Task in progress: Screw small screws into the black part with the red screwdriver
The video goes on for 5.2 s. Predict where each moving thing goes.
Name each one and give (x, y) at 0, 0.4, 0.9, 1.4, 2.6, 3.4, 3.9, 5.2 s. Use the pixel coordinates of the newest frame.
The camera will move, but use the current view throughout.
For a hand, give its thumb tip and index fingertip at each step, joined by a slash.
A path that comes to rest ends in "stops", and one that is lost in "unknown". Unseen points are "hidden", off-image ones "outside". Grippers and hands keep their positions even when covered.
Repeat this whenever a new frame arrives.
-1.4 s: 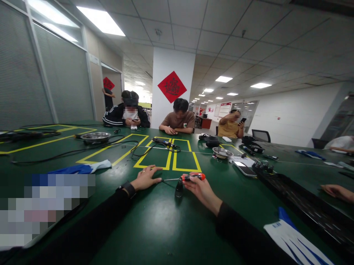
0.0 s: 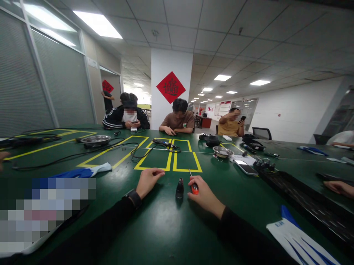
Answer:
red and black screwdriver: (194, 187) (186, 188) (186, 188) (186, 188) (186, 188) (186, 188) (186, 188) (216, 174)
small screw: (164, 173) (171, 180) (182, 191) hidden hidden hidden hidden hidden
left hand: (164, 173)/(164, 173) (169, 172)/(168, 178) (181, 187)/(178, 195) (176, 179)/(177, 177) (182, 196)/(184, 187) (182, 194)/(182, 187) (183, 195)/(183, 187) (184, 197)/(185, 184)
right hand: (190, 193)/(189, 187) (188, 187)/(188, 182) (183, 194)/(183, 194) (190, 184)/(189, 185) (185, 192)/(182, 193) (184, 193)/(184, 194) (190, 187)/(184, 184) (206, 172)/(206, 168)

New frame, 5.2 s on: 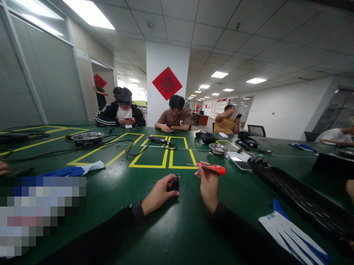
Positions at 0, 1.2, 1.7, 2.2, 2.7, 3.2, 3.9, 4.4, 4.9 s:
red and black screwdriver: (211, 169) (205, 176) (205, 173) (201, 166) stops
left hand: (180, 193)/(181, 180) (179, 190)/(181, 183) (179, 190)/(178, 186) stops
right hand: (202, 168)/(202, 164) (194, 180)/(191, 178) (193, 178)/(193, 176) (192, 173)/(194, 164) (192, 174)/(194, 168) (190, 175)/(195, 170) (193, 174)/(194, 167) stops

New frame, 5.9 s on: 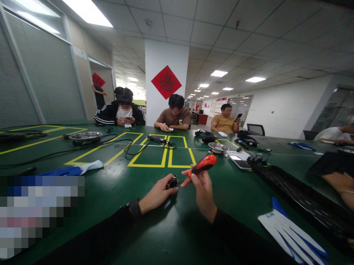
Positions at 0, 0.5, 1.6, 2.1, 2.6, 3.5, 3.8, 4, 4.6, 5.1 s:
red and black screwdriver: (201, 166) (198, 169) hidden (192, 172) (184, 175) (190, 175) (184, 190) (183, 189) stops
small screw: (156, 177) (156, 177) (156, 177) (156, 177) (157, 177) (158, 171) (162, 175) (164, 177) (175, 188) hidden
left hand: (177, 189)/(176, 186) (178, 190)/(177, 186) (167, 178)/(170, 170) (155, 173)/(155, 174) (154, 175)/(155, 175) (158, 170)/(158, 173) (160, 169)/(161, 171) (160, 168)/(162, 174) (174, 186)/(175, 193) (174, 184)/(174, 186)

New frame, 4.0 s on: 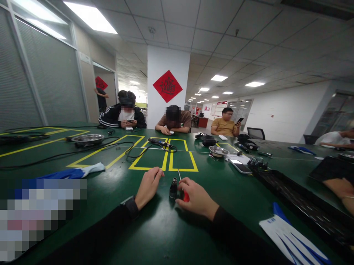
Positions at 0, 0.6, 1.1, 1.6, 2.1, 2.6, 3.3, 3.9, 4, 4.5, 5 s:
red and black screwdriver: (184, 193) (183, 195) (183, 195) (183, 195) (183, 195) (183, 195) (186, 193) (207, 172) (204, 175) (199, 175) (202, 176)
small screw: (166, 180) (177, 191) hidden hidden hidden hidden hidden (177, 202) (177, 202) (176, 205) (179, 191)
left hand: (162, 171)/(163, 177) (176, 189)/(177, 196) (176, 187)/(175, 189) (177, 194)/(179, 180) (176, 194)/(178, 187) (177, 193)/(178, 187) (177, 195)/(178, 180) (175, 195)/(179, 181) (176, 195)/(179, 181) (174, 193)/(178, 177) (179, 192)/(176, 188)
right hand: (179, 200)/(180, 191) (179, 194)/(179, 193) (186, 183)/(184, 184) (180, 188)/(179, 189) (178, 190)/(177, 193) (179, 189)/(179, 189) (191, 189)/(181, 191) (209, 168)/(207, 170) (205, 169)/(204, 173) (198, 171)/(197, 174) (202, 171)/(201, 174)

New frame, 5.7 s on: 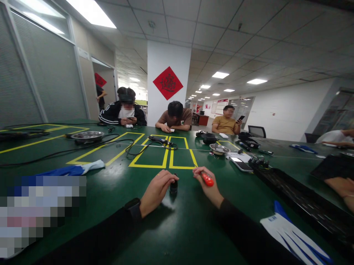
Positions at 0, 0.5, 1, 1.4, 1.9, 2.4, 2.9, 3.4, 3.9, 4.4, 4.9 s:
red and black screwdriver: (206, 178) (182, 201) (182, 201) (182, 201) (182, 201) (182, 201) (182, 201) (182, 201) (182, 201) (182, 210) (210, 165)
small screw: (178, 180) (178, 183) (178, 187) hidden hidden hidden hidden hidden hidden hidden hidden
left hand: (173, 180)/(179, 181) (169, 176)/(172, 182) (177, 188)/(177, 197) (177, 189)/(175, 199) (175, 192)/(179, 177) (178, 191)/(179, 185) (178, 192)/(178, 186) (178, 191)/(178, 185) (179, 189)/(180, 185) (177, 194)/(178, 181) (178, 192)/(179, 182)
right hand: (197, 175)/(198, 175) (188, 186)/(181, 184) (184, 189)/(179, 189) (182, 190)/(178, 191) (182, 187)/(181, 187) (179, 188)/(180, 190) (179, 191)/(182, 192) (179, 189)/(178, 190) (186, 186)/(181, 183) (188, 198)/(184, 197) (201, 171)/(199, 168)

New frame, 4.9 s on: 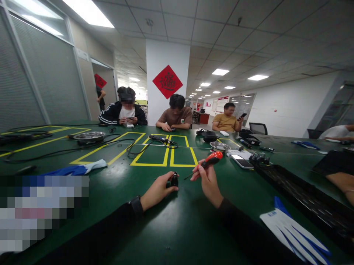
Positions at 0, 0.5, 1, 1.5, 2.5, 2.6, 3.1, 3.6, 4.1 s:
red and black screwdriver: (208, 161) (201, 176) (202, 175) (200, 165) (205, 164) (204, 163) (202, 160) (204, 168) (201, 164)
right hand: (200, 167)/(198, 165) (192, 179)/(187, 181) (192, 179)/(186, 180) (192, 172)/(191, 164) (195, 168)/(195, 160) (194, 170)/(195, 160) (193, 171)/(195, 160) (191, 175)/(192, 169) (192, 172)/(192, 165)

